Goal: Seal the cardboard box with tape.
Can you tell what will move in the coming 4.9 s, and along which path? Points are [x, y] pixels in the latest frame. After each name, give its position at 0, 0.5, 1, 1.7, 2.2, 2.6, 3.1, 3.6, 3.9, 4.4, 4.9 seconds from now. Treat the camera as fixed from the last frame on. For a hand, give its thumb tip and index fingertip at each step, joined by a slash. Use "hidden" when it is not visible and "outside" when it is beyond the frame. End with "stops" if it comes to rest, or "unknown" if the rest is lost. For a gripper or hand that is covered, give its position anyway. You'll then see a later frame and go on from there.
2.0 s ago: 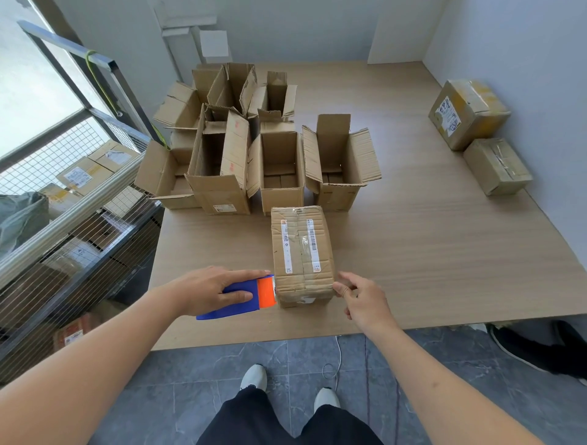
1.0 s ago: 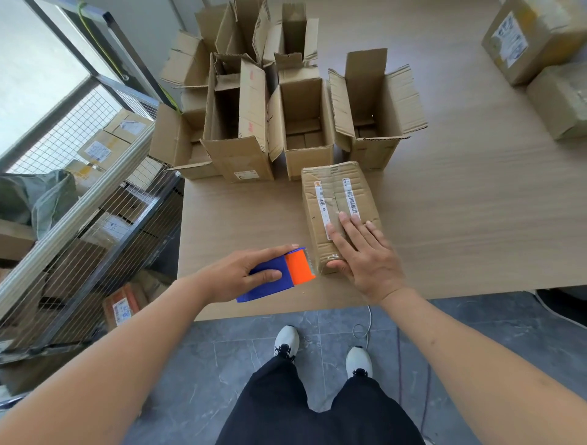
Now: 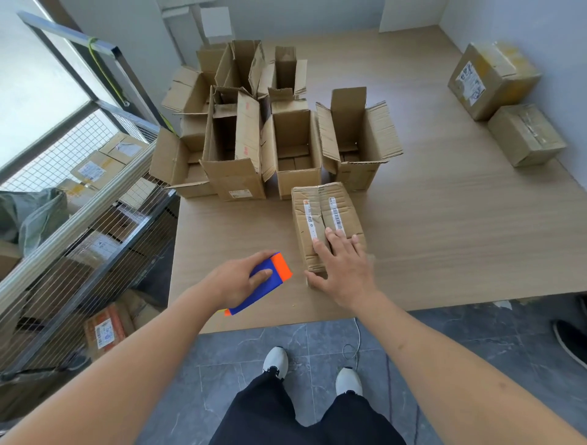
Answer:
blue and orange tape dispenser: [260, 283] [254, 255] [248, 243] [245, 261] [263, 267] [275, 275] [270, 288] [252, 290] [258, 284] [266, 277] [272, 284]
cardboard box with two white label strips: [327, 230] [325, 229] [342, 244] [313, 232] [314, 232] stops
left hand: [268, 266]/[272, 248] [257, 245]/[262, 220] [252, 239]/[256, 205] [242, 270]/[259, 230] [259, 276]/[279, 237] [271, 282]/[292, 241] [268, 286]/[294, 251] [256, 282]/[278, 256] [263, 275]/[282, 250] [269, 269]/[286, 244] [267, 280]/[287, 254]
right hand: [306, 271]/[317, 244] [302, 269]/[311, 236] [350, 270]/[338, 259] [325, 271]/[301, 259] [289, 241]/[284, 239] [306, 255]/[301, 247] [332, 263]/[330, 267] [362, 266]/[360, 268] [359, 263]/[358, 265] [352, 253]/[346, 229] [326, 265]/[312, 243]

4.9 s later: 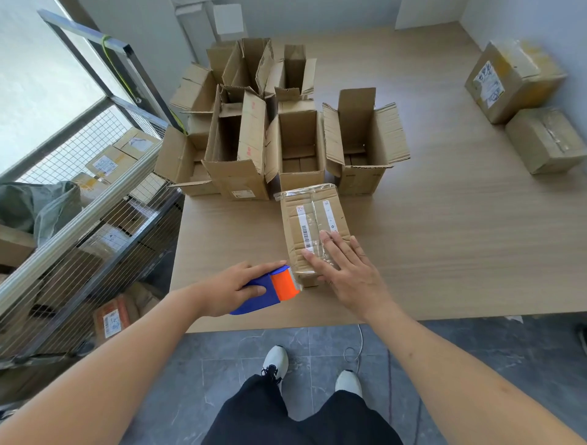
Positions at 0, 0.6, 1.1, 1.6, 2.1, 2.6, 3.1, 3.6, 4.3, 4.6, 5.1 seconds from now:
blue and orange tape dispenser: [267, 289] [261, 292] [262, 296] [258, 295] [258, 294] [265, 294] [262, 284] [266, 285] [243, 284] [255, 277] [269, 269]
left hand: [263, 284]/[283, 259] [260, 285]/[277, 259] [258, 288]/[273, 262] [250, 288]/[269, 263] [255, 284]/[272, 262] [265, 281]/[276, 265] [266, 271]/[280, 256] [266, 274]/[278, 253] [242, 276]/[252, 255] [251, 282]/[255, 251] [269, 276]/[263, 247]
right hand: [324, 271]/[311, 248] [303, 276]/[306, 251] [290, 270]/[297, 239] [292, 270]/[295, 238] [294, 269]/[294, 238] [294, 268]/[294, 239] [293, 269]/[295, 239] [294, 269]/[294, 238] [293, 271]/[295, 242] [293, 277]/[298, 246] [287, 274]/[297, 242]

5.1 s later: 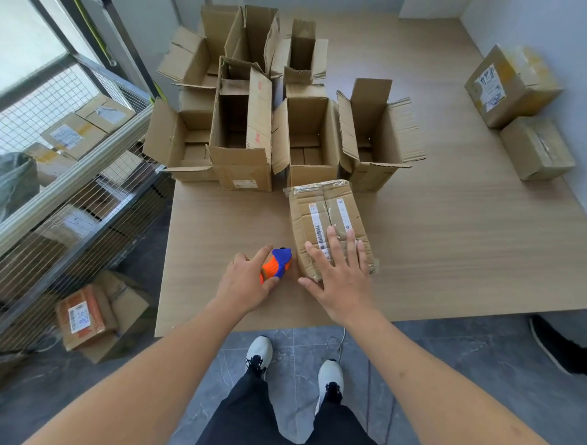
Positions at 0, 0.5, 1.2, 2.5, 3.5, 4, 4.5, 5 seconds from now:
blue and orange tape dispenser: [271, 266] [249, 277] stops
cardboard box with two white label strips: [329, 229] [334, 234] [337, 234] [364, 251] [353, 240] [366, 241] stops
left hand: [277, 276]/[270, 244] [323, 274]/[327, 263] [320, 286]/[330, 274] [336, 270]/[345, 229] [336, 278]/[334, 242] [344, 289]/[348, 257] [346, 297]/[348, 265] [342, 285]/[351, 268]
right hand: [301, 276]/[310, 241] [333, 289]/[333, 242] [371, 279]/[370, 263] [396, 268]/[388, 241] [378, 276]/[373, 247] [400, 261]/[386, 223] [361, 303]/[364, 274] [358, 288]/[370, 278]

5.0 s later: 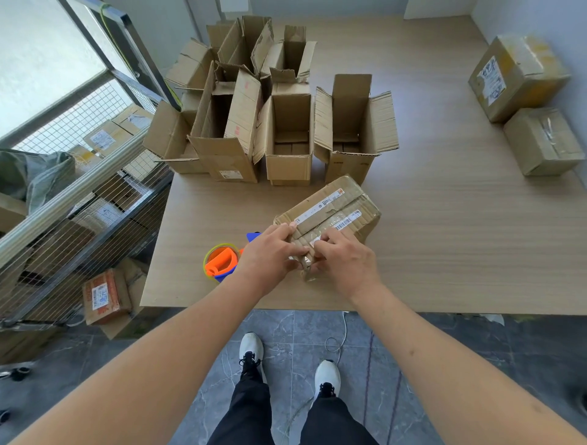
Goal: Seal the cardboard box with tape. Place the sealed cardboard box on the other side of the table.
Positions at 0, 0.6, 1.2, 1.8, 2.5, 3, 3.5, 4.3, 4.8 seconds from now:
cardboard box with two white label strips: [327, 221] [327, 219] [329, 218] [332, 220] [344, 222] [344, 223] [340, 224] [357, 205] outside
left hand: [298, 265]/[309, 248] [293, 262]/[303, 243] [301, 258]/[312, 246] [302, 264]/[313, 247] [303, 251]/[316, 228] [290, 249]/[298, 222] [291, 242]/[299, 216] [303, 181]/[315, 151] [470, 121]/[482, 69]
right hand: [317, 269]/[325, 259] [335, 274]/[339, 258] [346, 264]/[350, 264] [347, 269]/[363, 260] [321, 271]/[346, 258] [316, 263]/[335, 249] [312, 256]/[346, 211] [323, 222]/[375, 166] [505, 180]/outside

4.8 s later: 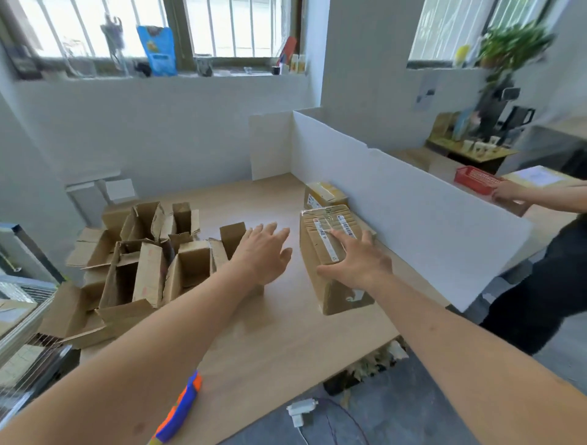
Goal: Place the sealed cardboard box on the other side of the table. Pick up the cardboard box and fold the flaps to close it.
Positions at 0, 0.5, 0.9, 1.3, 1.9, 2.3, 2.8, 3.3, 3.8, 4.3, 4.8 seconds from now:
cardboard box with two white label strips: [337, 257] [411, 252] [403, 247] [392, 246] [392, 247] [387, 249] stops
left hand: [291, 248]/[287, 225] [371, 236]/[362, 220] [376, 230]/[368, 217] [369, 228]/[363, 221] [379, 236]/[372, 230] [381, 239]/[373, 234] [378, 229]/[368, 224] [367, 210]/[354, 204] [319, 237]/[303, 226] [268, 250]/[255, 248] [237, 272]/[226, 261]
right hand: [313, 268]/[332, 229] [403, 257]/[412, 226] [397, 246]/[403, 223] [389, 244]/[391, 226] [393, 256]/[393, 233] [391, 247]/[389, 235] [389, 229]/[383, 222] [384, 201]/[374, 194] [335, 225]/[324, 216] [283, 238]/[277, 234] [249, 268]/[251, 264]

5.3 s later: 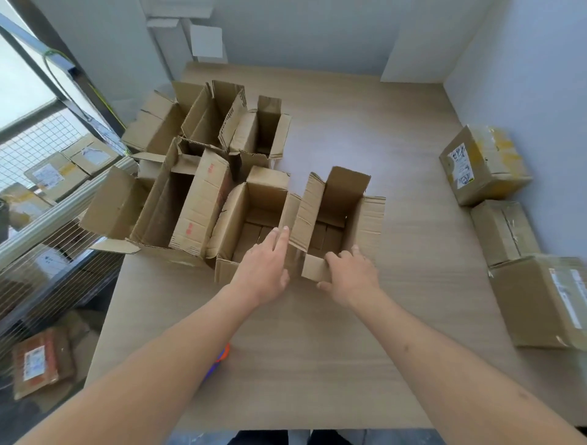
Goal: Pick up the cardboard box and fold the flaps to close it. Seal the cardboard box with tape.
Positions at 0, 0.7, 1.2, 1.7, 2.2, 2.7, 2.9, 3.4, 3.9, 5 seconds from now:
blue and orange tape dispenser: [218, 359] [218, 359] [218, 359] [218, 359] [218, 359] [218, 359] [218, 359] [199, 347] [257, 362] [262, 362]
small brown cardboard box with flaps: [336, 225] [335, 323] [299, 387] [288, 364] [284, 357] [278, 368] [282, 363] [277, 361] [282, 366] [284, 374]
left hand: [285, 271]/[283, 226] [313, 342]/[312, 303] [276, 385]/[254, 346] [272, 391]/[259, 372] [267, 396]/[257, 349] [268, 381]/[227, 322] [220, 365]/[204, 335] [198, 381]/[180, 338] [229, 389]/[272, 360] [262, 387]/[281, 355]
right hand: [317, 283]/[331, 263] [377, 391]/[356, 361] [379, 398]/[347, 375] [345, 387]/[321, 361] [310, 352]/[340, 317] [281, 386]/[300, 353] [287, 379]/[300, 347] [283, 381]/[297, 348] [310, 372]/[311, 339] [299, 360]/[292, 360]

